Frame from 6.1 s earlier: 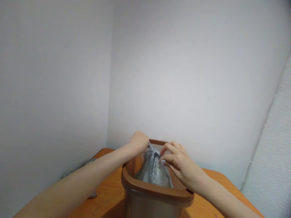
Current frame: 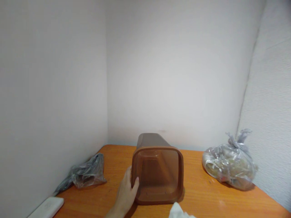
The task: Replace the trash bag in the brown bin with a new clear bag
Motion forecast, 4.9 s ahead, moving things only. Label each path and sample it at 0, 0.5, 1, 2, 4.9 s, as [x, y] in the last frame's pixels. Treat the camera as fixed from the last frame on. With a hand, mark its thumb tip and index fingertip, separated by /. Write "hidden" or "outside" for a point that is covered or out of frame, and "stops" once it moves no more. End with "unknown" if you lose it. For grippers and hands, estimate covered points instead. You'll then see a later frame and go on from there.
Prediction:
white cleaning wipe: [179, 213] [179, 213] [179, 213] [166, 188] [153, 158]
left hand: [136, 177]/[135, 167] [136, 179]/[135, 167] [136, 180]/[136, 168] [136, 182]/[137, 167] [136, 186]/[140, 168]

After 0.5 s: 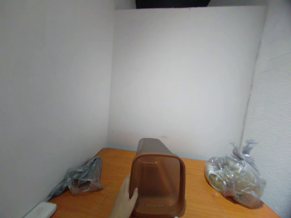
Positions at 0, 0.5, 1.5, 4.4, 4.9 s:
white cleaning wipe: outside outside [167, 200] [154, 165] [152, 179]
left hand: [135, 187]/[134, 173] [135, 188]/[136, 175] [135, 191]/[136, 174] [134, 195]/[139, 175] [135, 192]/[139, 174]

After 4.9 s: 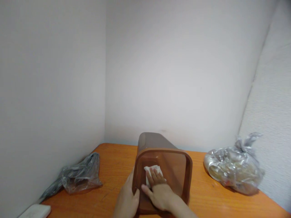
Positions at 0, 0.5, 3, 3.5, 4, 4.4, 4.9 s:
brown plastic bin: [161, 173] [165, 170] [167, 172] [168, 173] [168, 172] [166, 173] [172, 173]
white cleaning wipe: [154, 174] [162, 200] [158, 183] [169, 177] [160, 163] [161, 167] [163, 198]
left hand: [137, 189]/[140, 170] [136, 168]/[142, 154] [142, 180]/[144, 167] [143, 181]/[145, 165] [143, 182]/[147, 170] [140, 179]/[142, 164] [144, 171]/[150, 149]
right hand: [144, 188]/[146, 172] [164, 213]/[155, 198] [158, 195]/[152, 181] [163, 189]/[162, 175] [152, 164]/[158, 159] [151, 175]/[156, 163] [165, 215]/[157, 196]

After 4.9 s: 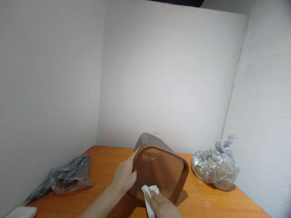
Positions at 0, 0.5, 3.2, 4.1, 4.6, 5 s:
white cleaning wipe: [150, 197] [146, 200] [156, 189] [149, 168] [147, 177] [144, 186]
left hand: [133, 170]/[140, 149] [145, 156]/[154, 143] [133, 183]/[138, 167] [132, 180]/[136, 165] [132, 175]/[140, 151] [143, 159]/[157, 146]
right hand: [151, 212]/[144, 195] [147, 210]/[140, 202] [154, 201]/[151, 189] [141, 176]/[143, 166] unknown

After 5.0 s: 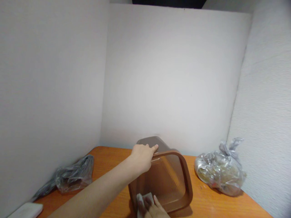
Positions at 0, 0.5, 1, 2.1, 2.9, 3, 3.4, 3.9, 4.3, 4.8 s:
white cleaning wipe: [146, 187] [142, 199] [145, 194] hidden [155, 189] [167, 200] [162, 177] [151, 166] [145, 201] [151, 203]
left hand: [145, 160]/[158, 146] [156, 166]/[160, 145] [134, 182]/[137, 171] [133, 181]/[138, 172] [132, 181]/[137, 171] [132, 182]/[137, 172] [133, 182]/[139, 171] [132, 181]/[138, 178] [132, 180]/[139, 171] [143, 156]/[151, 143]

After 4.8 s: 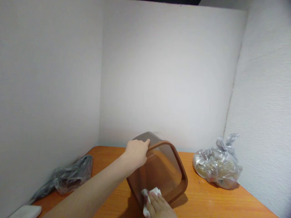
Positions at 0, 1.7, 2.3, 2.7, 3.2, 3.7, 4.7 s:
brown plastic bin: [156, 171] [159, 168] [163, 172] [160, 171] [160, 168] [160, 170] [158, 172]
white cleaning wipe: [151, 199] [149, 159] [158, 181] [154, 169] [147, 150] [159, 148] hidden
left hand: [142, 154]/[150, 141] [137, 173]/[141, 161] [138, 174]/[142, 157] [136, 176]/[137, 155] [140, 171]/[138, 155] [141, 172]/[141, 156] [140, 171]/[138, 158]
right hand: [148, 215]/[143, 200] [144, 166]/[144, 159] [158, 190]/[152, 177] unknown

